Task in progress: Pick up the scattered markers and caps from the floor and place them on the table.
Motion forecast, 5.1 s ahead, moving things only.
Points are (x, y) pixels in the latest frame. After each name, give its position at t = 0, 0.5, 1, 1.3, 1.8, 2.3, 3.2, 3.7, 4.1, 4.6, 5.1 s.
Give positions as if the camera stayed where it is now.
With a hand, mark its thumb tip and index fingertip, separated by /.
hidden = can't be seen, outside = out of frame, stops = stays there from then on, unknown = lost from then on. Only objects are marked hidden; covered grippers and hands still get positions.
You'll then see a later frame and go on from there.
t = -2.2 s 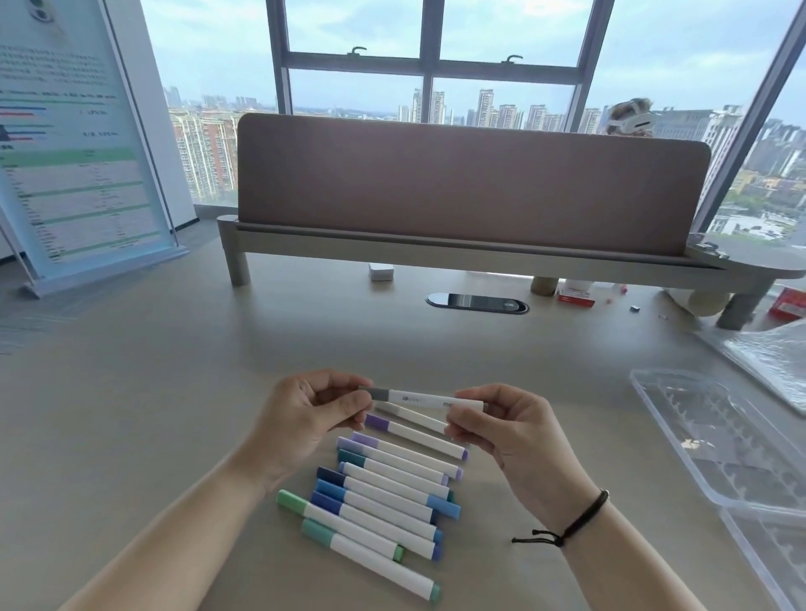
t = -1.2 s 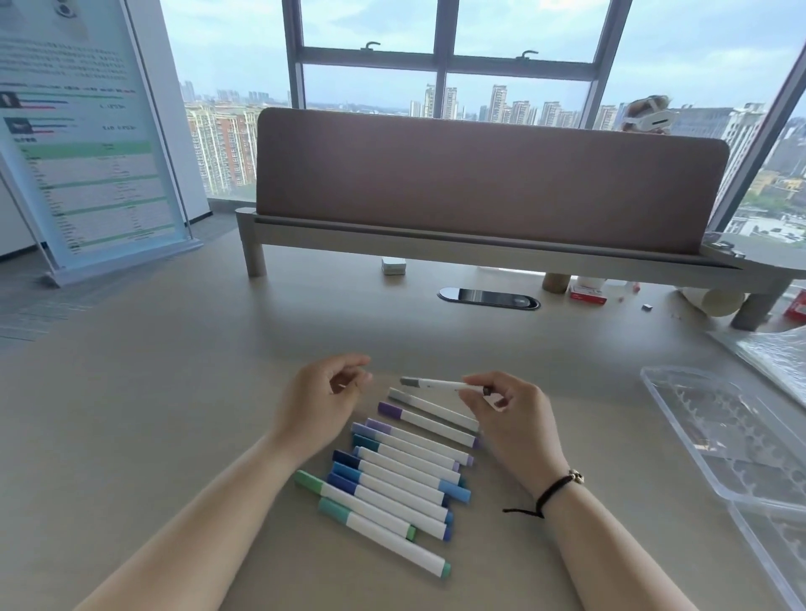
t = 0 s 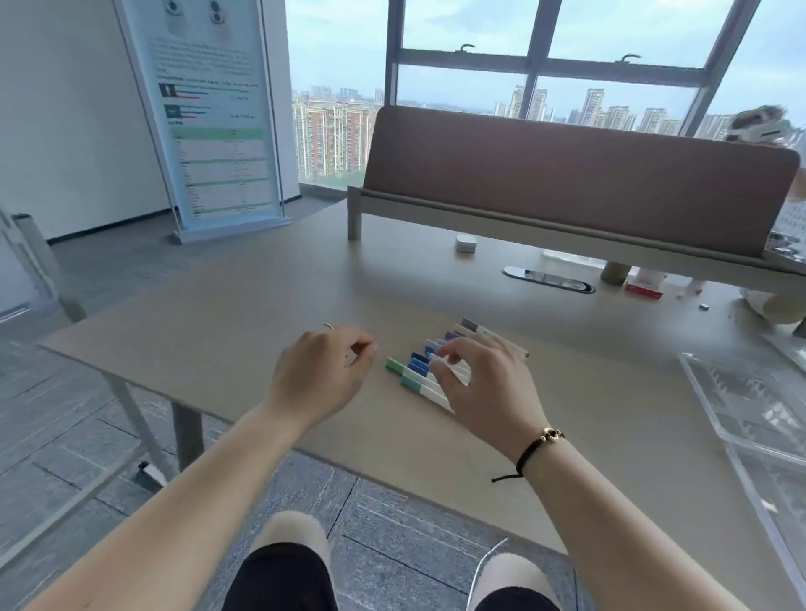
left hand: (371, 345)/(372, 348) (175, 497)/(184, 492) outside outside outside outside outside outside outside outside outside
right hand: (435, 363)/(437, 358) (251, 502)/(260, 482) outside outside outside outside outside outside outside outside outside

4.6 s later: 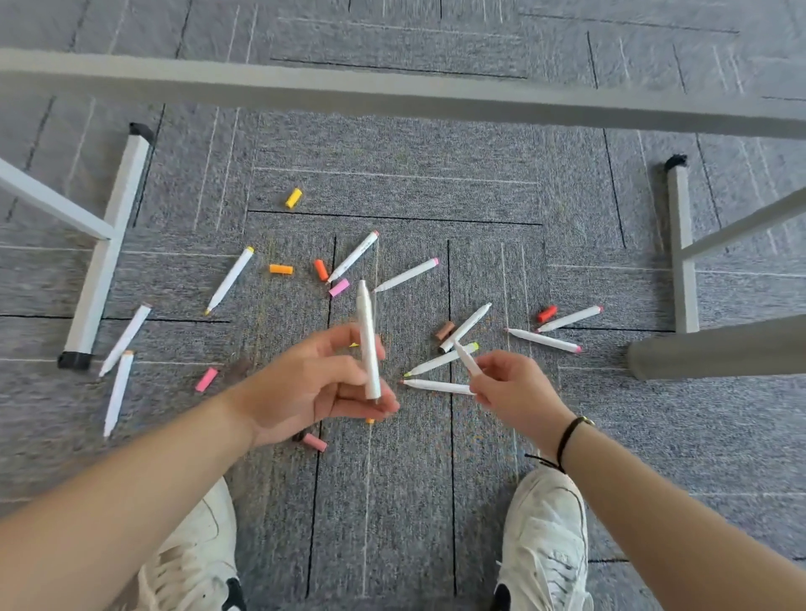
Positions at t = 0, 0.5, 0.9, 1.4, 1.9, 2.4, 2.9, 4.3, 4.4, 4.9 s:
uncapped white marker with orange end: (476, 370) (438, 373) (462, 350) (575, 380) (582, 381) (525, 361) hidden (665, 390) (672, 392) (629, 392)
uncapped white marker with pale end: (368, 340) (311, 362) (323, 367) (463, 332) (480, 304) (393, 328) (277, 336) (562, 334) (563, 334) (520, 323)
uncapped white marker with red-orange end: (440, 387) (438, 385) (456, 346) (566, 377) (569, 379) (513, 357) hidden (661, 386) (664, 390) (622, 388)
uncapped white marker with black end: (466, 326) (466, 326) (470, 326) (475, 325) (481, 324) (409, 338) (291, 337) (568, 339) (566, 343) (526, 336)
uncapped white marker with lime-yellow end: (441, 360) (441, 360) (441, 360) (441, 360) (441, 360) (441, 360) (436, 362) (645, 377) (651, 378) (604, 381)
uncapped white marker with coral end: (545, 340) (545, 340) (545, 340) (545, 340) (545, 340) (545, 340) (545, 340) (545, 340) (558, 354) (524, 344)
left hand: (373, 383)/(382, 360) (319, 348)/(356, 363) (344, 352)/(360, 376) (472, 338)/(463, 350) (484, 315)/(471, 323) (418, 329)/(436, 330) (284, 321)/(326, 313) (569, 343)/(558, 344) (570, 345)/(558, 347) (536, 350)/(530, 325)
right hand: (474, 382)/(469, 378) (439, 388)/(441, 379) (453, 350)/(435, 341) (554, 356)/(543, 355) (561, 357)/(546, 354) (505, 346)/(485, 343) (443, 357)/(430, 350) (642, 366)/(636, 363) (648, 369)/(642, 364) (603, 375)/(598, 370)

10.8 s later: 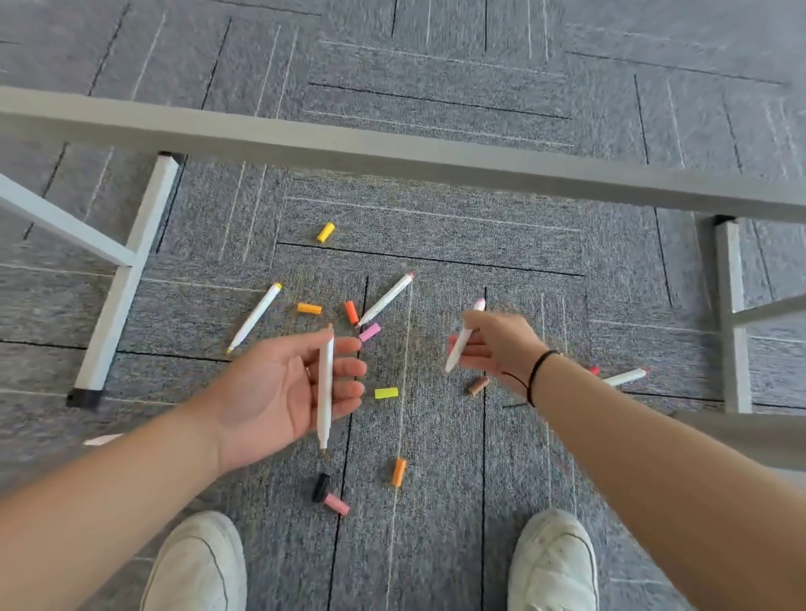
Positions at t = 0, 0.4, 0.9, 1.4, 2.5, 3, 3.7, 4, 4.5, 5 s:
uncapped white marker with brown end: (325, 392) (243, 317) (261, 328) (170, 377) (81, 437) (176, 424) (405, 401) (431, 404) (435, 402) hidden
uncapped white marker with pink end: (465, 335) (442, 381) (415, 392) (406, 278) (329, 433) (380, 429) (637, 421) (631, 400) (639, 399) hidden
uncapped white marker with yellow end: (254, 316) (260, 304) (282, 327) (178, 354) (94, 427) (194, 409) (418, 395) (445, 398) (455, 394) hidden
uncapped white marker with rose end: (385, 300) (385, 300) (385, 300) (381, 302) (343, 435) (391, 437) (645, 429) (640, 397) (650, 399) hidden
uncapped white marker with light orange end: (111, 438) hidden hidden hidden (133, 441) (217, 434) (411, 408) (458, 408) (476, 410) hidden
uncapped white marker with red end: (622, 378) (622, 378) (622, 378) (622, 378) (622, 378) (622, 378) (622, 378) (606, 388) (671, 408) hidden
left hand: (338, 338)/(367, 349) (258, 315)/(259, 330) (277, 307)/(273, 323) (139, 304)/(188, 319) (115, 432)/(104, 436) (228, 393)/(217, 409) (482, 373)/(468, 350) (509, 353)/(507, 365) (514, 358)/(530, 347) unknown
right hand: (460, 328)/(458, 333) (421, 372)/(420, 368) (388, 373)/(383, 386) (376, 274)/(389, 297) (318, 389)/(302, 396) (369, 391)/(351, 396) (620, 373)/(623, 388) (612, 366)/(617, 377) (650, 364)/(638, 356) unknown

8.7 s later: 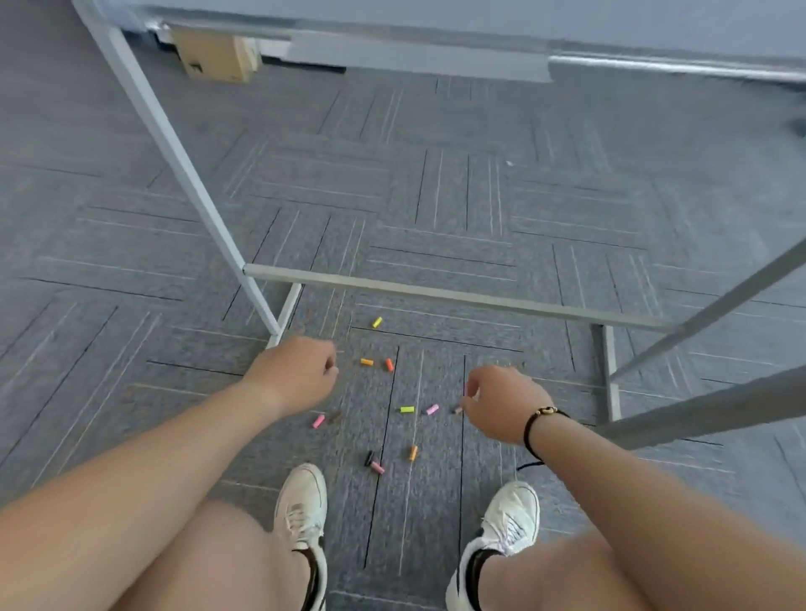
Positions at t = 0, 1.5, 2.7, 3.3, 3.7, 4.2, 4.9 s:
lime-yellow marker cap: (407, 409) (406, 390) hidden (427, 392) (442, 393) (456, 406) (447, 411)
dark brown marker cap: (336, 417) (337, 415) (310, 418) (324, 424) (347, 414) (357, 416) (369, 418)
light pink marker cap: (432, 409) hidden (430, 409) (424, 385) (442, 395) (456, 408) (445, 416)
black marker cap: (369, 459) (369, 459) (369, 459) (369, 459) (369, 459) (371, 442) (375, 417)
left hand: (332, 362)/(330, 375) (345, 414)/(343, 402) (305, 384)/(330, 395) (324, 392)/(342, 404) (355, 386)/(367, 399) (381, 442)/(371, 444) (376, 417)/(386, 412)
right hand: (467, 396)/(473, 401) (411, 390)/(398, 385) (432, 410)/(425, 400) (423, 387)/(417, 390) (448, 381)/(430, 385) (460, 389)/(451, 397) (445, 398)/(436, 405)

